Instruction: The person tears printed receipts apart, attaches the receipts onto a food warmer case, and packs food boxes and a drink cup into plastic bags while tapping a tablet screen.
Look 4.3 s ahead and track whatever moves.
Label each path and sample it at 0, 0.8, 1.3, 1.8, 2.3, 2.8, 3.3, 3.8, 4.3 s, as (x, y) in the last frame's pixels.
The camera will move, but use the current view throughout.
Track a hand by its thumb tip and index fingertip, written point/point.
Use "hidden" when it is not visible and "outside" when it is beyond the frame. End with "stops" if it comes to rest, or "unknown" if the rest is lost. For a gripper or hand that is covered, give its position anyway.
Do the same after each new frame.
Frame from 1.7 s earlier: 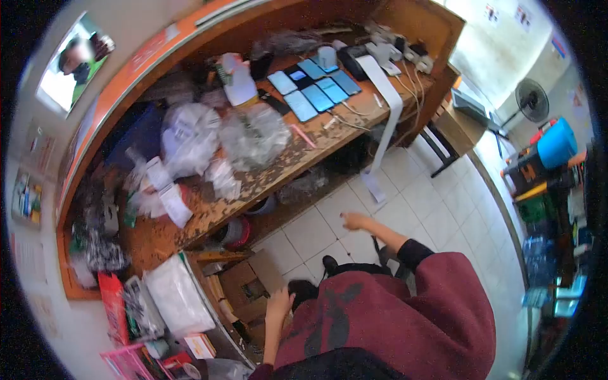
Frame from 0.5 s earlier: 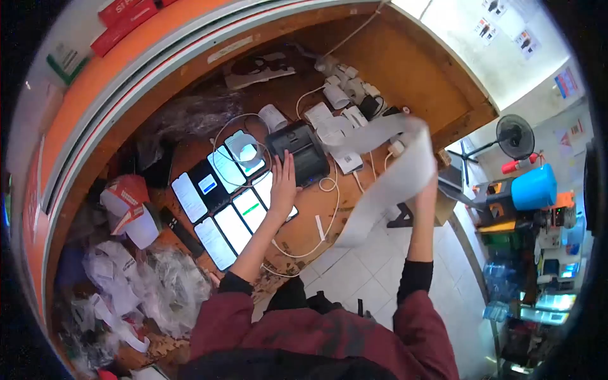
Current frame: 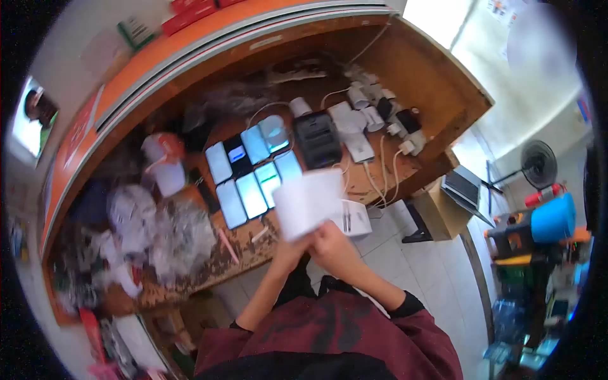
white printed receipt paper: (312, 202) outside outside outside (245, 334) (251, 269) (296, 172) (305, 126) (298, 108)
left hand: (314, 228)/(309, 210) outside outside outside outside (251, 299)/(242, 293) (287, 279)/(276, 271) (274, 243)/(268, 244) (282, 226)/(277, 229)
right hand: (314, 243)/(311, 230) (354, 280)/(354, 266) (256, 377)/(255, 361) (246, 377)/(239, 356) (246, 277)/(240, 254) (273, 158)/(260, 142) (262, 98)/(259, 85) (276, 75)/(272, 70) (264, 67)/(262, 61)

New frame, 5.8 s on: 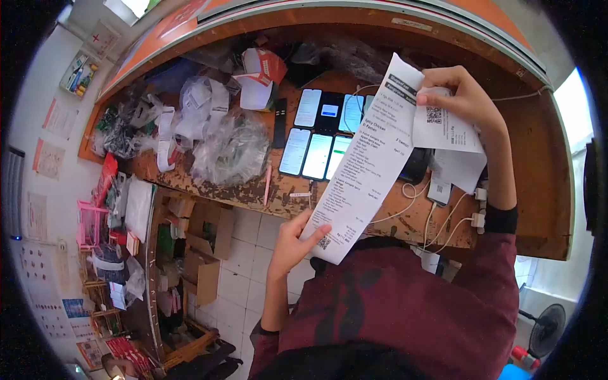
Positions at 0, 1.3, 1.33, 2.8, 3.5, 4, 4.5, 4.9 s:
white printed receipt paper: (372, 161) (366, 199) (366, 207) (312, 175) (291, 155) (296, 158) (333, 240) (350, 205)
left hand: (329, 227)/(325, 219) (333, 216)/(327, 218) (335, 218)/(329, 220) (308, 226)/(307, 215) (279, 227)/(279, 211) (277, 213)/(276, 200) (304, 224)/(301, 219) (314, 229)/(305, 229)
right hand: (419, 103)/(423, 101) (396, 195)/(395, 186) (384, 215)/(383, 206) (319, 98)/(324, 94) (313, 41)/(333, 37) (335, 51)/(344, 44) (314, 241)/(311, 232) (354, 256)/(356, 243)

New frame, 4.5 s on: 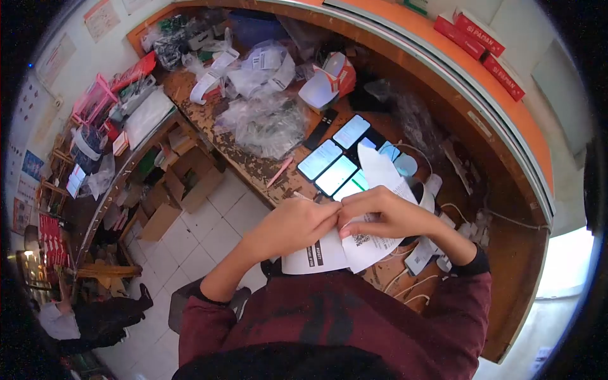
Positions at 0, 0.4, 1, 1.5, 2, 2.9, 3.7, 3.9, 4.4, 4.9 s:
white printed receipt paper: (356, 245) (365, 228) (362, 251) (352, 235) (379, 202) (351, 241) (374, 189) (381, 188) (362, 221) (349, 249)
left hand: (337, 220)/(333, 215) (323, 231)/(314, 227) (357, 236)/(353, 233) (349, 214)/(344, 215) (343, 227)/(341, 215) (349, 212)/(343, 216) (337, 222)/(333, 210) (332, 221)/(328, 214) (341, 207)/(335, 208) (343, 213)/(335, 210)
right hand: (347, 237)/(345, 229) (354, 269)/(360, 259) (364, 242)/(382, 230) (384, 263)/(382, 255) (432, 175)/(432, 176) (364, 236)/(360, 230) (408, 153)/(409, 151) (426, 153)/(427, 151) (389, 227)/(388, 219) (357, 239)/(353, 243)

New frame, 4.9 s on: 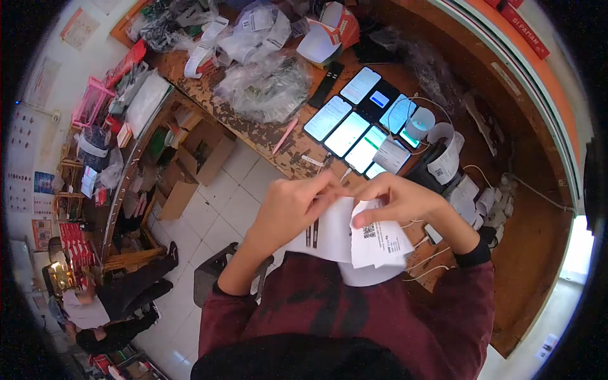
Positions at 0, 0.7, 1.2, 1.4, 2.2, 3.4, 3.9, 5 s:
white printed receipt paper: (350, 236) (338, 205) (361, 211) (369, 178) (389, 172) (362, 144) (384, 148) (361, 214)
left hand: (340, 191)/(333, 187) (320, 180)/(318, 172) (331, 152)/(325, 136) (338, 188)/(337, 172) (350, 179)/(343, 172) (324, 187)/(321, 172) (325, 188)/(323, 180) (345, 195)/(338, 188)
right hand: (357, 225)/(355, 227) (368, 221)/(363, 202) (372, 204)/(362, 189) (409, 146)/(408, 136) (454, 181)/(445, 162) (433, 79)/(427, 82) (465, 90)/(460, 88) (401, 211)/(391, 202)

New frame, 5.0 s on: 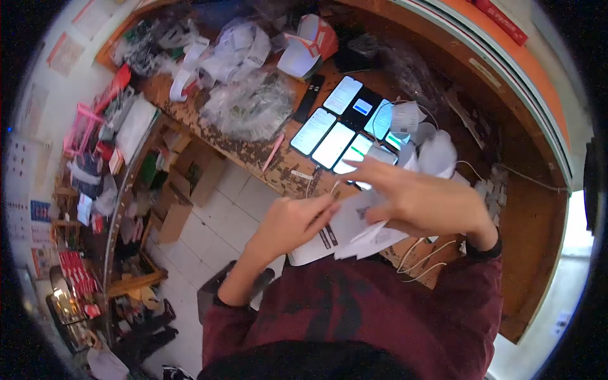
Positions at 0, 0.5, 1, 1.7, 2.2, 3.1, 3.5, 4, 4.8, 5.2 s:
white printed receipt paper: (350, 226) (324, 207) (336, 227) (366, 158) (358, 175) (258, 186) (244, 162) (225, 173) (298, 132) (300, 125)
left hand: (333, 208)/(326, 203) (297, 190)/(300, 182) (298, 180)/(297, 168) (312, 206)/(311, 196) (313, 190)/(310, 188) (229, 151)/(232, 144) (250, 227)/(236, 189) (221, 255)/(216, 219) (276, 184)/(273, 163) (280, 136)/(278, 131)
right hand: (388, 220)/(377, 212) (372, 230)/(356, 220) (378, 187)/(362, 180) (440, 99)/(436, 96) (465, 136)/(461, 116) (329, 147)/(321, 134) (251, 93)/(260, 85) (253, 73)/(266, 66) (349, 79)/(348, 71) (364, 104)/(342, 89)

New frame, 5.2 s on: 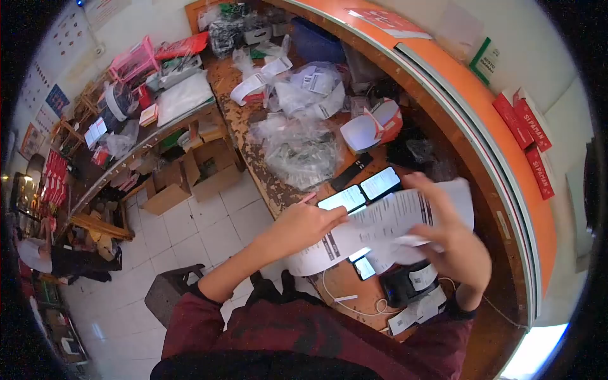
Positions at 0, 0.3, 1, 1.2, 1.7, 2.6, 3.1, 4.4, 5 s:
white printed receipt paper: (366, 228) (335, 220) (220, 174) (197, 155) (214, 110) (228, 93) (215, 97) (184, 85) (85, 188)
left hand: (341, 222)/(339, 214) (327, 221)/(337, 210) (220, 156)/(221, 157) (201, 151)/(201, 149) (205, 101)/(206, 96) (223, 95)/(220, 97) (200, 96)/(198, 101) (179, 101)/(180, 101) (77, 195)/(80, 191)
right hand: (420, 242)/(414, 227) (362, 245)/(355, 236) (374, 192)/(373, 180) (348, 153)/(353, 146) (209, 105)/(209, 108) (230, 90)/(234, 92) (238, 95)/(237, 96) (185, 79)/(198, 64) (98, 173)/(99, 177)

